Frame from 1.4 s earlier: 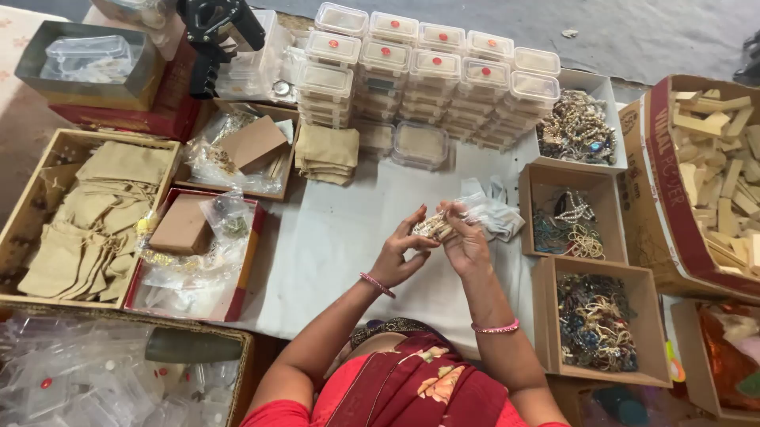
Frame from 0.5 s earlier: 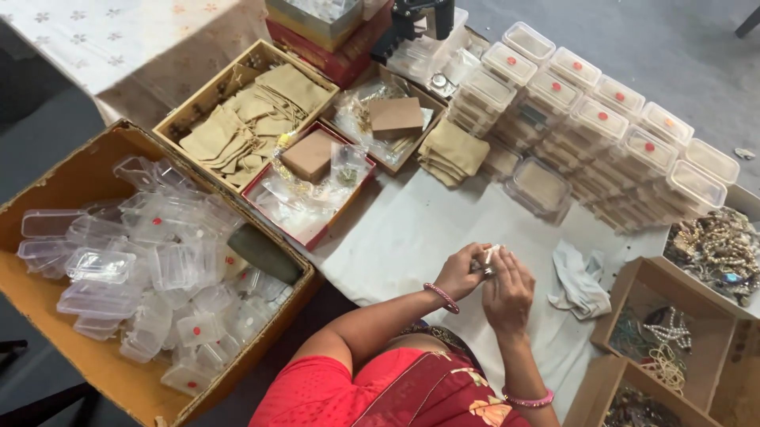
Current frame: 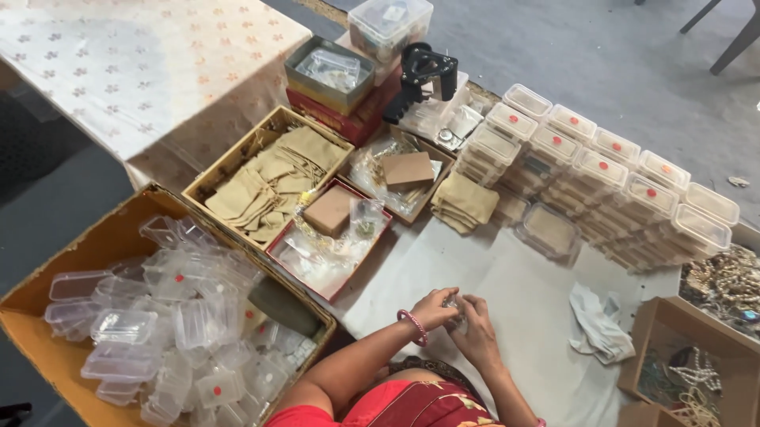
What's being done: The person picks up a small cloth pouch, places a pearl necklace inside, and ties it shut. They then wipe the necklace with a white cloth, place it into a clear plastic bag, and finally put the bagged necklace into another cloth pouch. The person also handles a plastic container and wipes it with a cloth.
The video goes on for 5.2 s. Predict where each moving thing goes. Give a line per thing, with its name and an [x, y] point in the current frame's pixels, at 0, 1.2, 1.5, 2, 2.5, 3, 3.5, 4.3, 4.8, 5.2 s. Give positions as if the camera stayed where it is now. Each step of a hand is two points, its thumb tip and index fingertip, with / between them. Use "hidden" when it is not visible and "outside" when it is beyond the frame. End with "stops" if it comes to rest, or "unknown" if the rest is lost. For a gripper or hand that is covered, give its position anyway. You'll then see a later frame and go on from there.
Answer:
bunched pearl and gold necklace: [454, 307] [468, 311] [466, 314] [475, 328] [521, 353] [526, 332] [526, 301] [491, 307] [476, 324] [482, 308]
beige drawstring cloth pouch: hidden hidden [303, 136] [475, 273] [467, 268] [547, 305] [529, 300] [493, 292] [481, 296] [488, 291]
left hand: [456, 313]/[455, 289] [322, 158]/[325, 160] [319, 129]/[316, 135] [477, 298]/[481, 294] [474, 289]/[475, 288] [526, 296]/[537, 291] [508, 299]/[516, 287] [492, 303]/[497, 294] [469, 317]/[480, 306] [473, 301]/[473, 297]
right hand: [451, 325]/[461, 294] [468, 320]/[476, 302] [468, 324]/[478, 305] [476, 338]/[484, 319] [527, 362]/[535, 340] [539, 350]/[529, 323] [529, 322]/[542, 298] [505, 327]/[502, 300] [482, 340]/[473, 322] [487, 327]/[482, 306]

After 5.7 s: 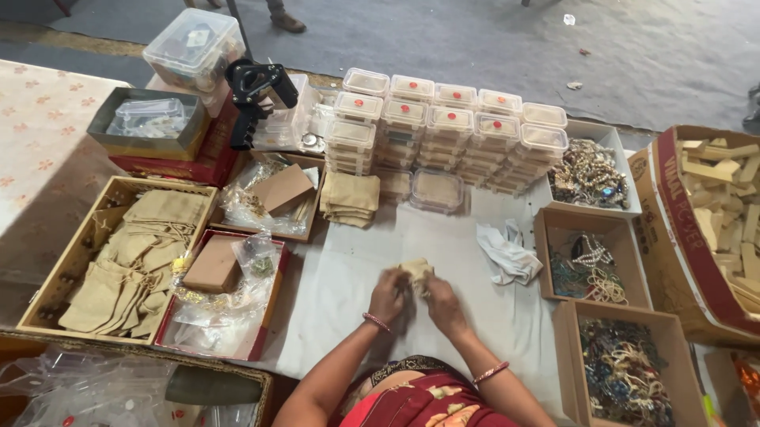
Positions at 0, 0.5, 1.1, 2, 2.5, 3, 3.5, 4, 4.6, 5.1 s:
bunched pearl and gold necklace: [429, 273] [445, 256] [461, 258] hidden hidden hidden hidden hidden hidden hidden
beige drawstring cloth pouch: [416, 274] [433, 226] [432, 234] [439, 274] [444, 271] [440, 269] [439, 267] [437, 270] [437, 262] [431, 277]
left hand: [405, 288]/[406, 274] [427, 252]/[423, 243] [444, 272]/[441, 265] [416, 304]/[412, 300] [428, 301]/[425, 295] [428, 303]/[423, 286] [429, 299]/[431, 283] [413, 296]/[408, 278] [413, 293]/[411, 286] [404, 297]/[405, 285]
right hand: [429, 294]/[421, 283] [448, 264]/[451, 257] [456, 263]/[463, 256] [431, 303]/[425, 289] [434, 295]/[432, 286] [436, 294]/[433, 279] [436, 301]/[434, 290] [410, 264]/[416, 242] [406, 266]/[406, 245] [446, 277]/[458, 268]

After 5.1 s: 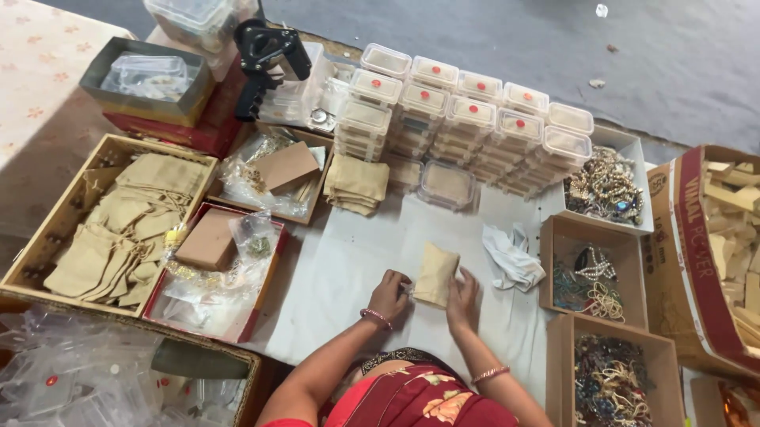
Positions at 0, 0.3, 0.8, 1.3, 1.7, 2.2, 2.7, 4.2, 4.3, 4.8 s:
beige drawstring cloth pouch: [436, 275] [435, 282] [381, 200] [366, 169] [365, 170] [353, 166] [362, 161] stops
left hand: [406, 292]/[408, 280] [428, 305]/[428, 269] [372, 185]/[360, 189] [350, 150]/[334, 147] [345, 157]/[330, 142] [377, 180]/[367, 158] [380, 178]/[373, 160] [384, 298]/[389, 284] [385, 296]/[388, 282] [416, 284]/[421, 273]
right hand: [451, 277]/[463, 269] [435, 283]/[447, 272] [424, 291]/[424, 285] [434, 293]/[428, 289] [433, 293]/[428, 289] [431, 291]/[426, 288] [432, 290]/[427, 286] [449, 294]/[446, 289] [476, 291]/[474, 287] [603, 265]/[605, 261]

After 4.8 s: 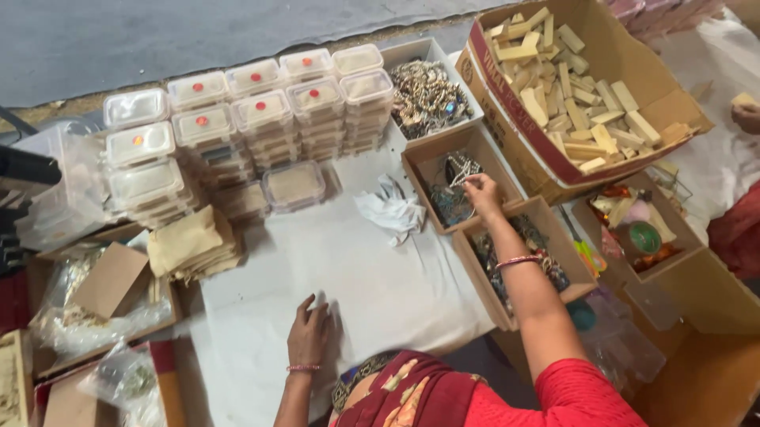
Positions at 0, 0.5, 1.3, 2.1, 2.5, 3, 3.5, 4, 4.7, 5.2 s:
white wiping cloth: [391, 211] [391, 211] [392, 215] [307, 292] [408, 222] [390, 238] [394, 227] [344, 270] [305, 292] [376, 250]
white pearl necklace with black bead center: [463, 171] [458, 172] [359, 296] [345, 306] [340, 297] [346, 293] [342, 301] [339, 294] [342, 292] [339, 298]
left hand: [326, 317]/[324, 305] [338, 304]/[337, 291] [291, 314]/[284, 306] [284, 321]/[277, 319] [276, 317]/[272, 318] [279, 320]/[277, 316] [276, 319]/[267, 319] [273, 326]/[265, 326] [276, 335]/[272, 327] [276, 327]/[272, 323]
right hand: [468, 181]/[468, 177] [462, 177]/[460, 170] [399, 242]/[397, 224] [322, 335]/[314, 319] [420, 262]/[411, 251] [393, 275]/[390, 272] [393, 256]/[390, 240] [341, 320]/[328, 300] [321, 322]/[302, 314] [390, 263]/[374, 249]

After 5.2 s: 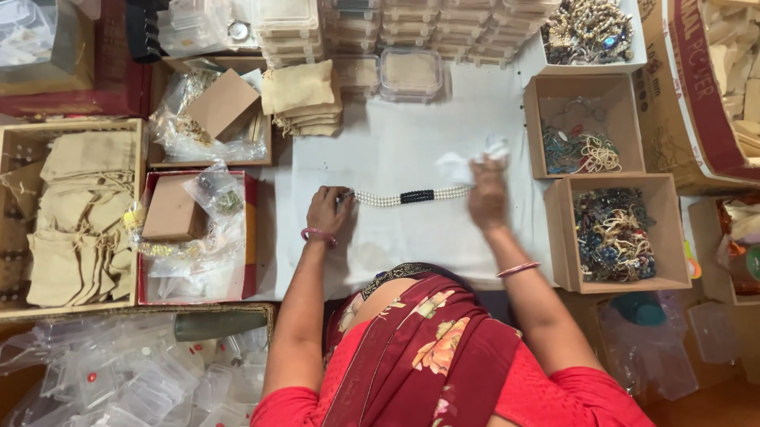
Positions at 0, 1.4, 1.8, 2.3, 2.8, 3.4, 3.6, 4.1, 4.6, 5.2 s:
white wiping cloth: [475, 161] [454, 177] [376, 191] [476, 169] [417, 181] [532, 191] [532, 191] [543, 195] [432, 156] [490, 165]
white pearl necklace with black bead center: [417, 196] [413, 189] [420, 188] [418, 189] [414, 187] [416, 187] [418, 186] [424, 181] [417, 185] [425, 185]
right hand: [483, 181]/[473, 160] [461, 197]/[454, 180] [402, 203]/[379, 190] [490, 189]/[485, 174] [434, 203]/[413, 185] [480, 188]/[476, 168] [477, 185]/[467, 175] [508, 183]/[500, 167] [429, 170]/[418, 159] [490, 179]/[480, 165]

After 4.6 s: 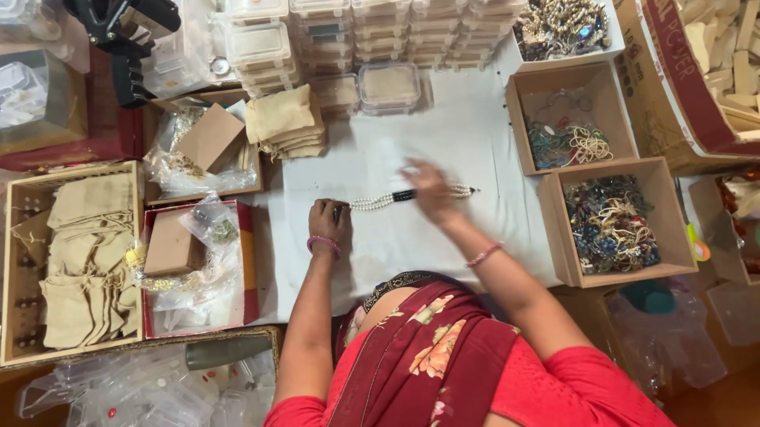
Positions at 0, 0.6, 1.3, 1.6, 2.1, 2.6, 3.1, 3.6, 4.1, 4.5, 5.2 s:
white wiping cloth: [414, 166] [474, 167] [474, 174] [358, 204] [456, 176] [389, 184] [399, 159] [445, 161] [367, 199] [463, 162] [499, 166]
right hand: [414, 179]/[401, 170] [476, 182]/[465, 169] [465, 186]/[462, 169] [380, 215]/[362, 197] [473, 196]/[460, 176] [397, 218]/[393, 192] [421, 182]/[416, 166] [439, 198]/[448, 169] [379, 229]/[371, 206] [460, 194]/[468, 169] [469, 189]/[464, 184]

